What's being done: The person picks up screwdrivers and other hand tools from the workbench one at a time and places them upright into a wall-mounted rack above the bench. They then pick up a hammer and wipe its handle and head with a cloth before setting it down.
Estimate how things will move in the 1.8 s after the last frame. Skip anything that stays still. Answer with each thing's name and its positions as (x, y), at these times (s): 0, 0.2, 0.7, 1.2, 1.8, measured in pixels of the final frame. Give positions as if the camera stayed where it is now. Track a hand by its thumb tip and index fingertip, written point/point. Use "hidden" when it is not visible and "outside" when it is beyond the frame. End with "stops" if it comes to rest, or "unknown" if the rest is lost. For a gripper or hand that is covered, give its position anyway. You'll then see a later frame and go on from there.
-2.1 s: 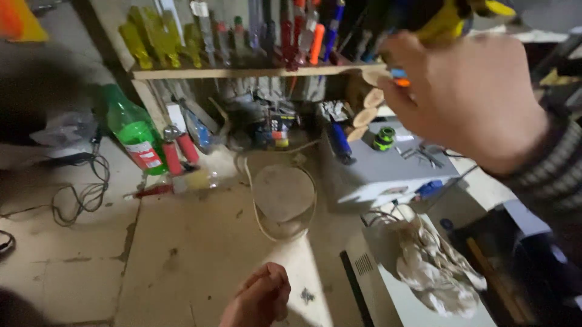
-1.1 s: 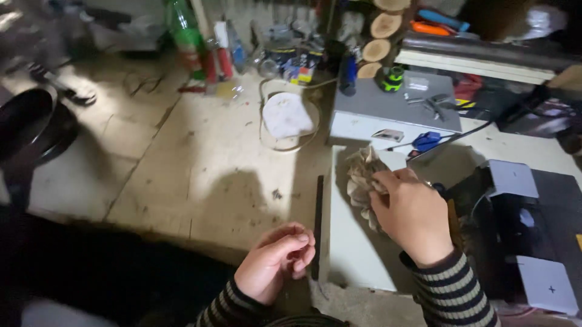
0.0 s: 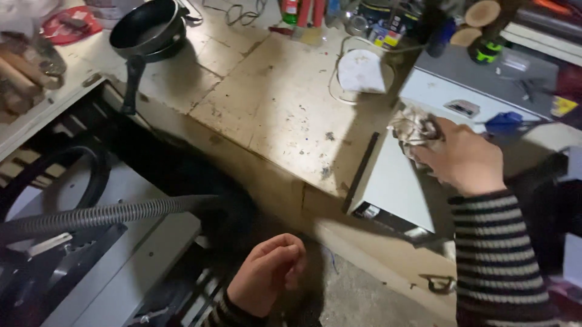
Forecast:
crumpled dirty white cloth: (416, 132) (421, 128) (450, 283) outside outside
left hand: (299, 248)/(301, 256) (289, 258)/(292, 264) (304, 294)/(307, 298) outside outside
right hand: (416, 147)/(435, 123) (424, 148)/(433, 124) (439, 286)/(447, 258) outside outside

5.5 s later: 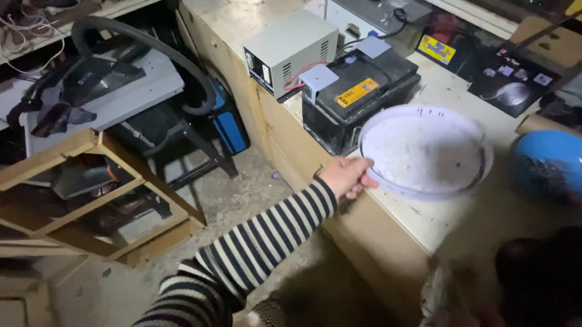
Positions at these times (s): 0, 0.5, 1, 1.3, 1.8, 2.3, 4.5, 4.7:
round white plastic tray: (424, 151) (373, 68) (384, 86) (400, 96) (361, 155) stops
left hand: (372, 161)/(368, 181) (342, 88)/(337, 96) (353, 99)/(343, 101) (376, 107)/(369, 137) (482, 235)/(466, 250) outside unknown

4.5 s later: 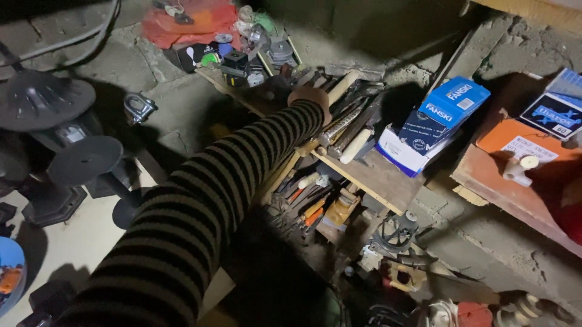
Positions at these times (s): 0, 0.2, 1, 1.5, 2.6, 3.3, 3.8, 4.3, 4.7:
crumpled dirty white cloth: hidden hidden (413, 265) (243, 200) outside outside outside outside outside
wooden-handled hammer: (337, 90) (342, 96) (337, 104) (223, 200) (97, 284) outside outside outside outside
left hand: (326, 104)/(316, 114) (332, 111)/(318, 114) (295, 165)/(291, 164) (212, 274)/(206, 268) outside outside outside outside outside

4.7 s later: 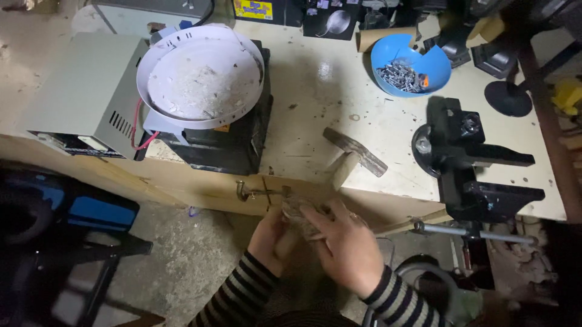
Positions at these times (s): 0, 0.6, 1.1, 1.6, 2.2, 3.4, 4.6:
crumpled dirty white cloth: (305, 216) (326, 230) (355, 264) (358, 176) (327, 269) (415, 262) (427, 278)
wooden-handled hammer: (336, 180) (335, 197) (333, 195) (332, 205) (349, 194) (361, 135) (357, 133)
left hand: (290, 206)/(306, 209) (306, 266)/(302, 232) (297, 222)/(312, 225) (307, 236)/(321, 239) (307, 234)/(316, 219) (348, 170)/(340, 182) (336, 173)/(327, 167)
right hand: (328, 237)/(306, 200) (339, 247)/(323, 211) (352, 261)/(344, 228) (357, 187)/(357, 163) (335, 274)/(324, 240) (415, 260)/(420, 226) (429, 279)/(431, 246)

